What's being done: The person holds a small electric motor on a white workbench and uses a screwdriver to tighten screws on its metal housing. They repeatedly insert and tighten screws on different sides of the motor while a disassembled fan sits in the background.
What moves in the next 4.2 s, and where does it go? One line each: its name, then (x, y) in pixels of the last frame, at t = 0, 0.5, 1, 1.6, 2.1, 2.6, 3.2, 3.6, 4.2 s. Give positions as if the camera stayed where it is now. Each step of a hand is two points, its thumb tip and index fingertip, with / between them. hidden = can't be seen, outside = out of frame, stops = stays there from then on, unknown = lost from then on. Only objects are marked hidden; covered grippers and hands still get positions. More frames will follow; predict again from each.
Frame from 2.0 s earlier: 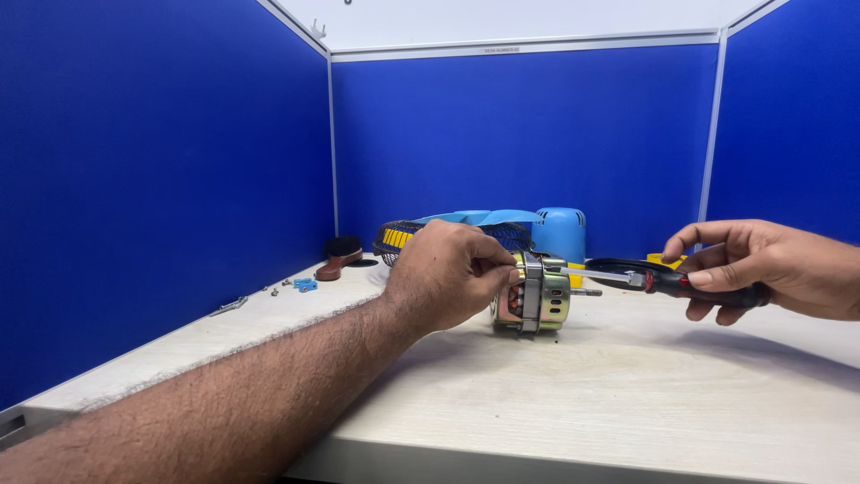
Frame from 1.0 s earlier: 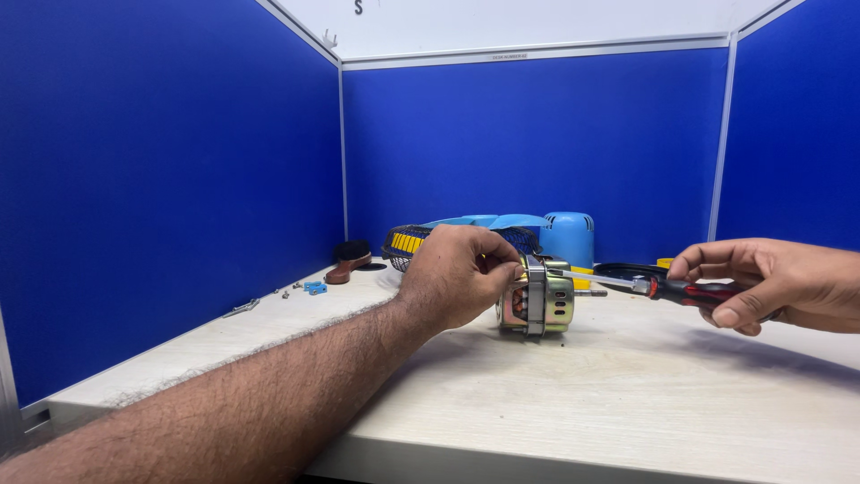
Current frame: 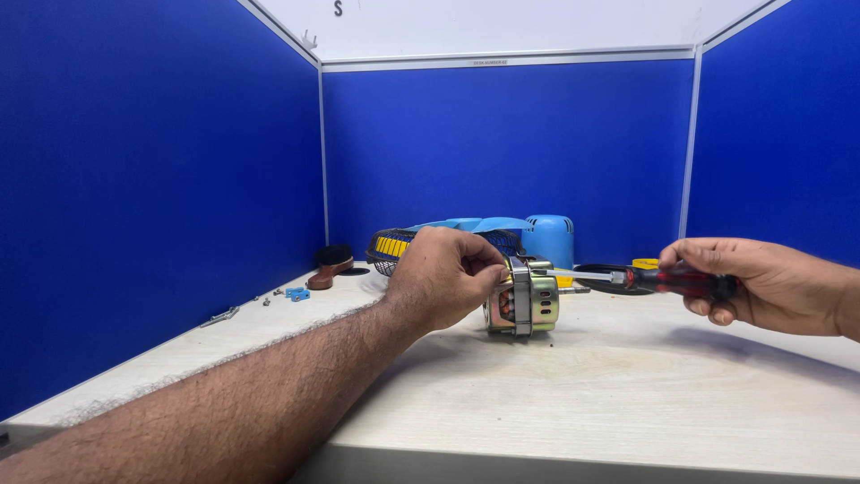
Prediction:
red and black screwdriver: (638, 278) (634, 277) (631, 263) stops
right hand: (683, 259)/(665, 273) (677, 252)/(662, 272) (683, 226)/(668, 253) (699, 231)/(672, 243) (692, 237)/(670, 243) (687, 241)/(669, 240) (676, 264)/(668, 253) (676, 241)/(657, 257) (681, 246)/(663, 253)

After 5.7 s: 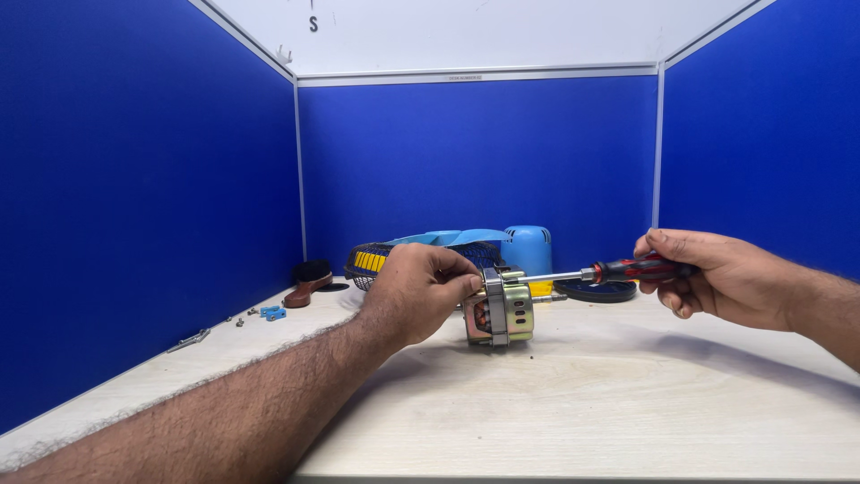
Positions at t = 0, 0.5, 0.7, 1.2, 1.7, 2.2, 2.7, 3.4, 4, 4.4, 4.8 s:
right hand: (663, 225)/(642, 262) (663, 222)/(642, 260) (664, 224)/(644, 260) (661, 267)/(655, 261) (662, 273)/(653, 259) (657, 275)/(654, 261) (655, 283)/(644, 264) (647, 280)/(639, 267) (647, 257)/(638, 267) (659, 228)/(641, 253) (661, 249)/(650, 245)

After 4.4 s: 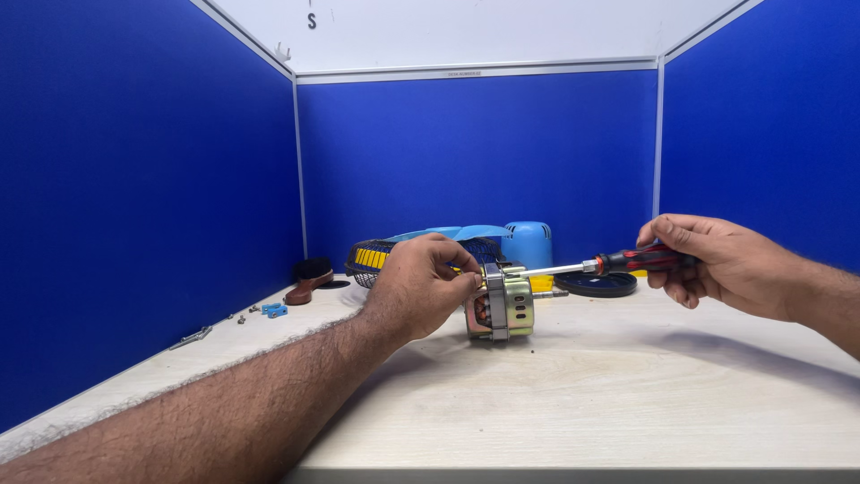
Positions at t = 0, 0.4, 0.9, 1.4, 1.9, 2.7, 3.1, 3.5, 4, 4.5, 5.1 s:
right hand: (659, 225)/(641, 250) (661, 246)/(651, 242) (664, 236)/(652, 240) (664, 240)/(651, 239) (657, 244)/(645, 239) (659, 249)/(651, 238) (661, 236)/(650, 246) (656, 252)/(645, 248) (661, 242)/(641, 245) (659, 243)/(642, 247) (656, 250)/(646, 223)

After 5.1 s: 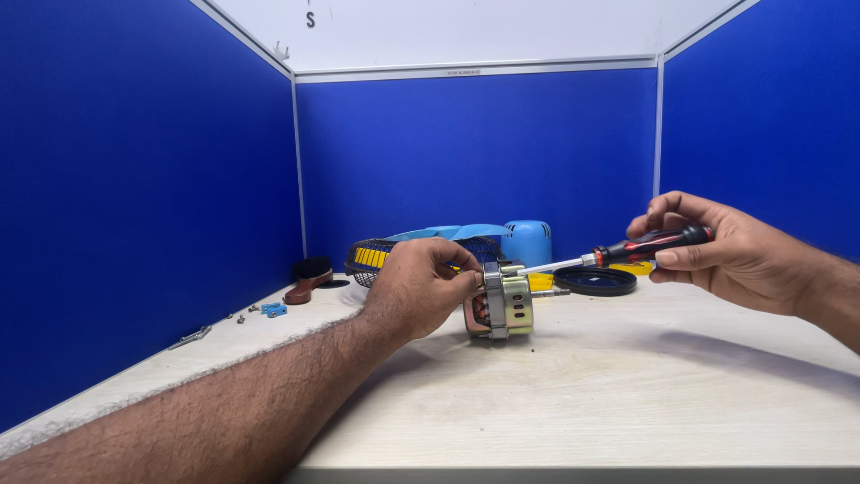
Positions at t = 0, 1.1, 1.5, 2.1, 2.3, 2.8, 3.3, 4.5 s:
right hand: (659, 250)/(649, 222) (669, 220)/(645, 232) (661, 245)/(647, 234) (659, 246)/(641, 235) (664, 256)/(645, 222) (661, 259)/(643, 229) (660, 251)/(638, 231) (676, 250)/(658, 236)

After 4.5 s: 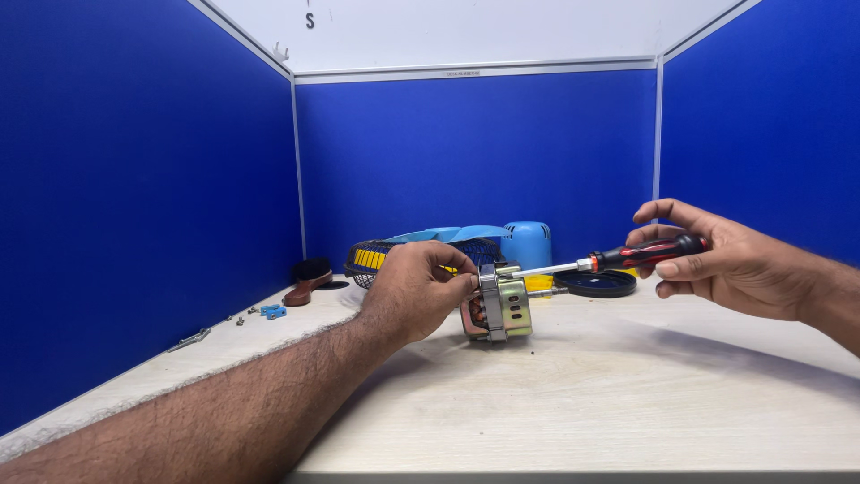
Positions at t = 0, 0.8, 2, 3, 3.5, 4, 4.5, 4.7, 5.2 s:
right hand: (674, 250)/(656, 236) (662, 237)/(645, 236) (664, 251)/(651, 251) (666, 247)/(654, 238) (661, 218)/(641, 236) (657, 227)/(637, 237) (650, 259)/(639, 234) (653, 259)/(642, 232) (655, 256)/(648, 241)

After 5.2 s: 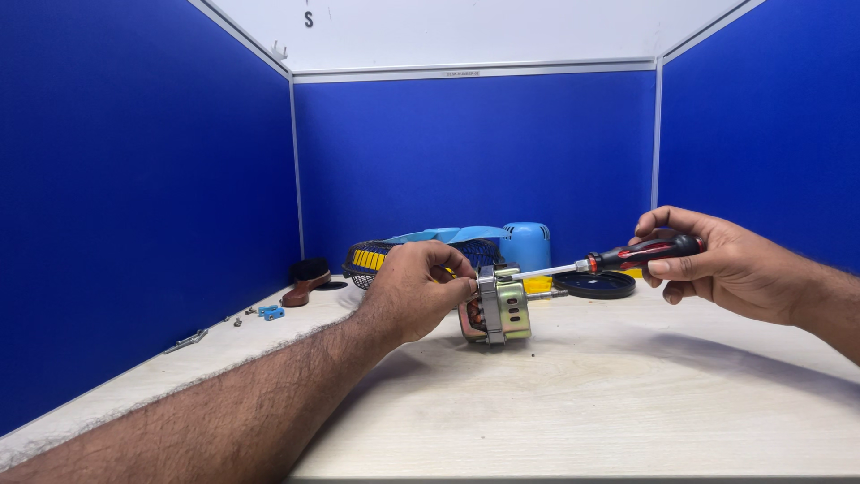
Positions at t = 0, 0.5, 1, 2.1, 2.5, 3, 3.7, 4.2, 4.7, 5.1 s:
red and black screwdriver: (603, 261) (605, 260) (603, 261) (606, 264) (604, 263) (607, 260) (609, 279) (608, 280) (636, 223) (602, 248)
left hand: (469, 285)/(467, 287) (469, 281)/(467, 285) (472, 283)/(467, 288) (473, 281)/(468, 286) (473, 281)/(468, 289) (472, 281)/(467, 289) (472, 282)/(469, 287) (474, 278)/(471, 283) (456, 245)/(451, 259) (482, 270)/(476, 256)
right hand: (653, 257)/(646, 241) (659, 253)/(651, 235) (652, 247)/(641, 239) (659, 249)/(644, 245) (651, 237)/(643, 242) (650, 257)/(646, 241) (646, 249)/(640, 261) (638, 254)/(639, 267) (676, 207)/(650, 247) (608, 264)/(629, 293)

